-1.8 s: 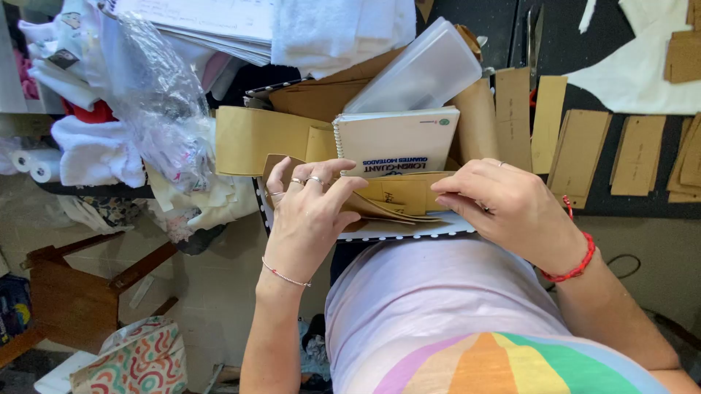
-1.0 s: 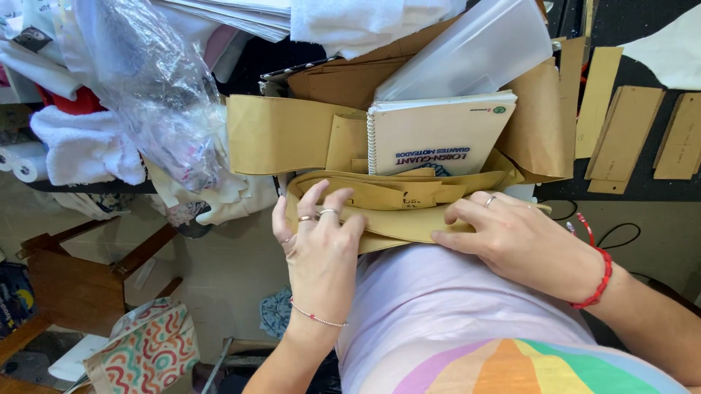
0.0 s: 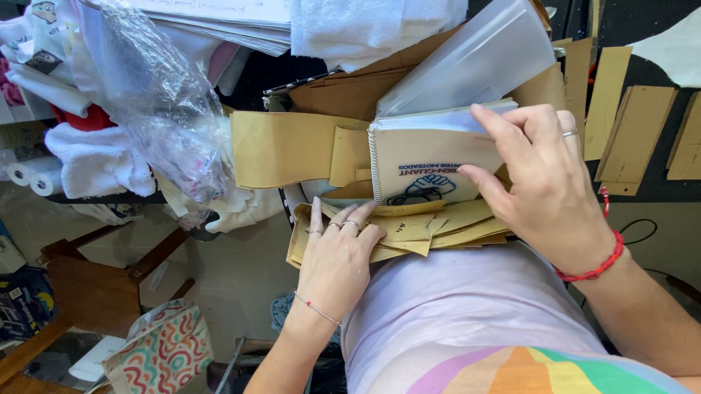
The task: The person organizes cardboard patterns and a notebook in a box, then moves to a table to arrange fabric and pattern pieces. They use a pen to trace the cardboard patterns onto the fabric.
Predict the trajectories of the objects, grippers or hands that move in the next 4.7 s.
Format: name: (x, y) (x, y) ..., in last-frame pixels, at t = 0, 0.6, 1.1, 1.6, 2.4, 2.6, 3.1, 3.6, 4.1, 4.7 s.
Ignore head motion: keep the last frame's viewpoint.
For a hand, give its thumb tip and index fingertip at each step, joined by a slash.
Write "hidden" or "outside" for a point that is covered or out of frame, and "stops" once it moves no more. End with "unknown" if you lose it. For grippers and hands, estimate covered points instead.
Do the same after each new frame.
spiral notebook with handshake logo: (436, 159) (431, 163) (445, 242) (449, 249) (449, 247) (449, 248) (449, 260) (458, 267) (458, 267) (453, 285)
bunch of small yellow cardboard patterns: (405, 228) (401, 228) (307, 235) (307, 235) (307, 235) (307, 235) (307, 235) (307, 235) hidden hidden
long curved yellow cardboard pattern: (291, 149) (291, 149) (291, 149) (291, 149) (291, 149) (291, 149) (291, 149) (299, 182) (310, 210) (283, 252)
left hand: (359, 242)/(376, 240) (356, 242)/(375, 233) (349, 203)/(355, 174) (399, 225)/(381, 202) (389, 184)/(395, 163) (384, 196)/(405, 129) (411, 238)/(396, 240) (404, 248)/(404, 208) (392, 250)/(369, 256) (397, 225)/(388, 147)
right hand: (463, 164)/(481, 107) (459, 148)/(469, 108) (501, 294)/(499, 287) (520, 308)/(498, 300) (517, 308)/(501, 300) (515, 309)/(502, 301) (502, 303)/(518, 285) (430, 197)/(432, 173) (449, 206)/(431, 174) (459, 254)/(405, 244)

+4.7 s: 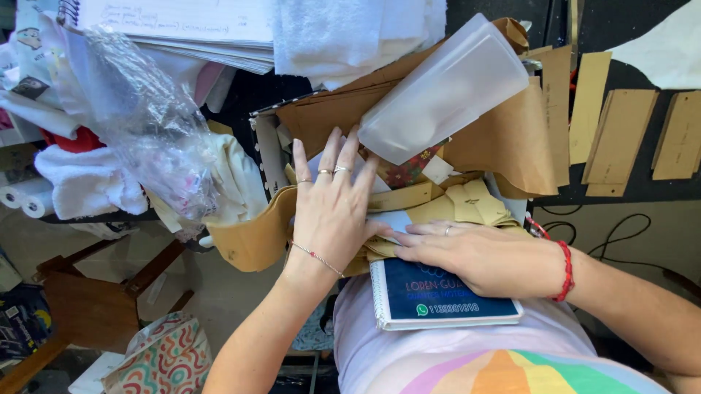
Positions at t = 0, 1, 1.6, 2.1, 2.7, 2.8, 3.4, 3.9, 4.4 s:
spiral notebook with handshake logo: (444, 293) (447, 279) stops
translucent plastic case: (442, 90) (442, 90) (442, 90) (417, 134) outside (526, 1) stops
floral printed card: (407, 170) (398, 235) (440, 244) (443, 246) (443, 246) hidden hidden hidden hidden
white printed paper slip: hidden (351, 179) (410, 202) (415, 205) (416, 212) (428, 226) (426, 236) stops
grey card with white lettering: hidden (327, 166) (327, 166) (327, 166) (327, 166) (327, 166) (344, 164) (350, 207) hidden
left hand: (387, 234)/(374, 158) (362, 244)/(351, 259) (369, 244)/(402, 218) (369, 257)/(401, 228) (382, 249)/(394, 238) (401, 245)/(391, 231) (387, 246)/(384, 229) (382, 240)/(372, 223) (383, 245)/(359, 231)
right hand: (449, 261)/(395, 253) (404, 201)/(402, 173) (468, 235)/(433, 230) (427, 118)/(395, 124) (507, 33)/outside (531, 31)/outside (397, 166)/(382, 127) (425, 220)/(415, 227) (441, 216)/(418, 214)

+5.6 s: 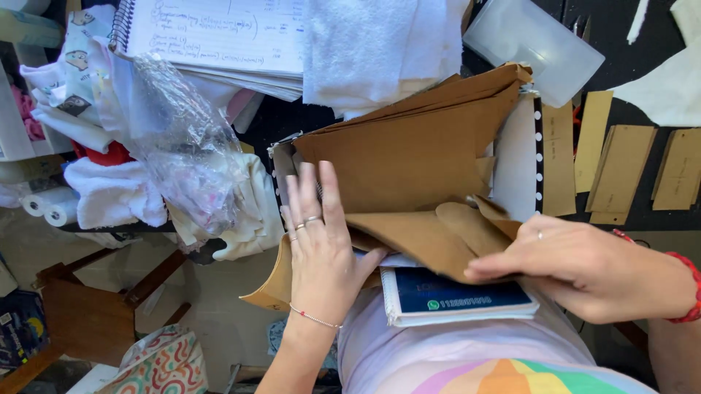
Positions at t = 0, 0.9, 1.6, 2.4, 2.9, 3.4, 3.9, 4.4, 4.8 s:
large folded tan paper pattern: (449, 239) (463, 264) (470, 276) (542, 320) stops
stack of large brown cardboard patterns: (405, 148) (399, 152) (407, 143) (418, 136) stops
left hand: (386, 249)/(325, 168) (370, 323)/(390, 262) (361, 301)/(392, 277) (330, 225)/(358, 202) (349, 232)/(359, 184) (349, 235)/(362, 188) (350, 235)/(366, 189) (352, 235)/(364, 189) (350, 236)/(364, 182)
right hand: (525, 269)/(472, 266) (460, 162)/(483, 136) (481, 260)/(484, 164) (506, 254)/(453, 243) (516, 263)/(470, 258) (515, 264)/(476, 264) (509, 261)/(472, 259) stops

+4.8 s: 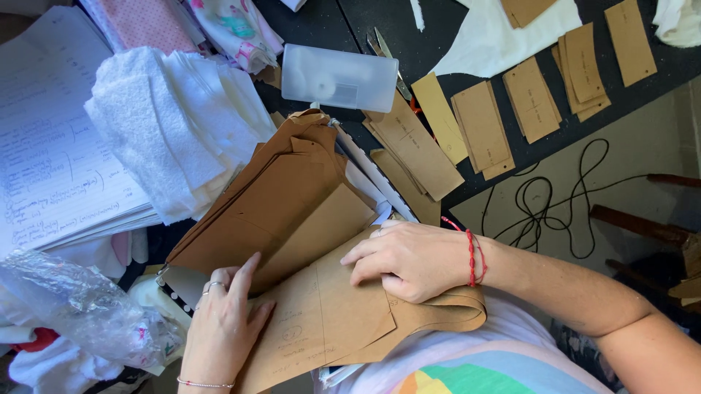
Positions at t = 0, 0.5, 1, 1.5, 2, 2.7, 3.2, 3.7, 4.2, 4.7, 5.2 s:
spiral notebook with handshake logo: (337, 364) (337, 364) (337, 364) (337, 364) (324, 337) (309, 304) (263, 258) (273, 212) (278, 194) stops
bunch of small yellow cardboard patterns: hidden hidden hidden hidden hidden (268, 352) (268, 352) (289, 270) (299, 267) (300, 283) (304, 278)
stack of large brown cardboard patterns: (263, 199) (263, 199) (263, 199) (269, 213) (402, 275) (304, 219) (294, 175) (200, 171) stops
left hand: (266, 307)/(253, 255) (294, 325)/(303, 312) (289, 328)/(303, 314) (243, 273)/(180, 258) (277, 344)/(290, 339) (223, 378)/(235, 298) (201, 285)/(192, 285) (302, 317)/(291, 299) (281, 294)/(274, 284) (305, 320)/(300, 319) (314, 317)/(274, 282)
right hand: (386, 272)/(358, 285) (378, 262)/(361, 280) (356, 267)/(340, 267) (353, 276)/(356, 277) (485, 234)/(470, 227) (343, 270)/(315, 271) (278, 227)/(269, 214) (290, 188)/(282, 166) (266, 255)/(262, 259) (333, 242)/(328, 246) (362, 257)/(357, 267)

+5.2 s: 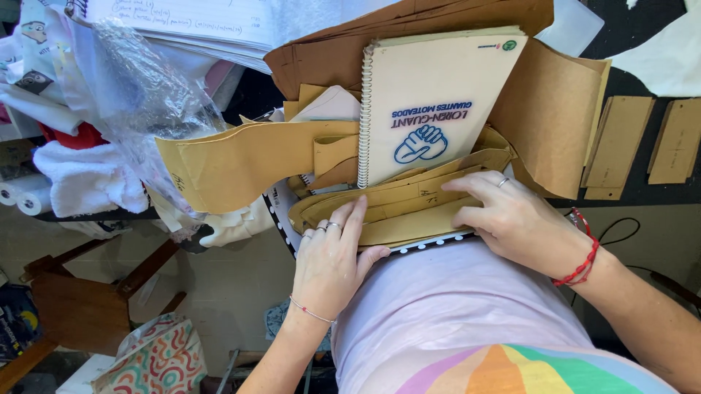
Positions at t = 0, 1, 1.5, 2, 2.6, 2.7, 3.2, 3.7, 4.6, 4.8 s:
spiral notebook with handshake logo: (433, 107) (433, 107) (433, 107) (433, 107) (433, 107) (433, 107) (433, 107) (442, 76) (427, 76) (428, 75)
bunch of small yellow cardboard patterns: (400, 208) (399, 208) (403, 210) (403, 214) (400, 225) (403, 226) (412, 224) (414, 228) (392, 273) (392, 273)
left hand: (390, 249)/(365, 197) (377, 235)/(360, 220) (372, 233)/(358, 240) (381, 239)/(371, 241) (386, 257)/(371, 248) (379, 250)/(373, 249) (369, 229)/(376, 170) (383, 244)/(382, 244) (352, 216)/(352, 214) (342, 203)/(334, 203)
right hand: (467, 215)/(458, 222) (460, 220)/(448, 222) (456, 221)/(456, 222) (454, 218)/(461, 209) (455, 220)/(455, 216) (460, 217)/(465, 211) (450, 186)/(421, 169) (448, 180)/(420, 154) (383, 179)/(361, 127) (376, 189)/(360, 127)

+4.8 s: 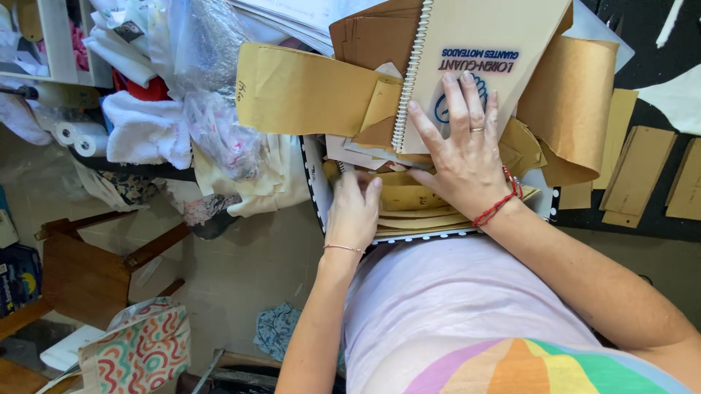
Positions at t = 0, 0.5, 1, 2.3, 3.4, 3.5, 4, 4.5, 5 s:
spiral notebook with handshake logo: (478, 66) (478, 68) (483, 67) (488, 75) (521, 60) (522, 60) (521, 60) (520, 65) (525, 64)
long curved yellow cardboard pattern: (305, 93) (305, 93) (305, 93) (338, 74) (436, 93) (437, 93) (447, 95) (433, 104) hidden
stack of large brown cardboard patterns: (381, 35) (381, 35) (381, 35) (381, 35) (381, 35) (395, 102) (395, 93) (390, 95) (405, 89)
left hand: (375, 180)/(365, 183) (373, 187)/(371, 193) (379, 176)/(373, 169) (399, 200)/(389, 186) (369, 176)/(347, 145) (378, 166)/(371, 159) (465, 149)/(442, 161) (446, 137)/(435, 149) (427, 106)/(434, 112)
right hand: (408, 173)/(409, 103) (391, 185)/(402, 102) (391, 167)/(408, 104) (408, 184)/(409, 120) (475, 138)/(466, 94) (473, 138)/(463, 94) (467, 137)/(489, 85) (480, 128)/(467, 112) (469, 164)/(491, 90)

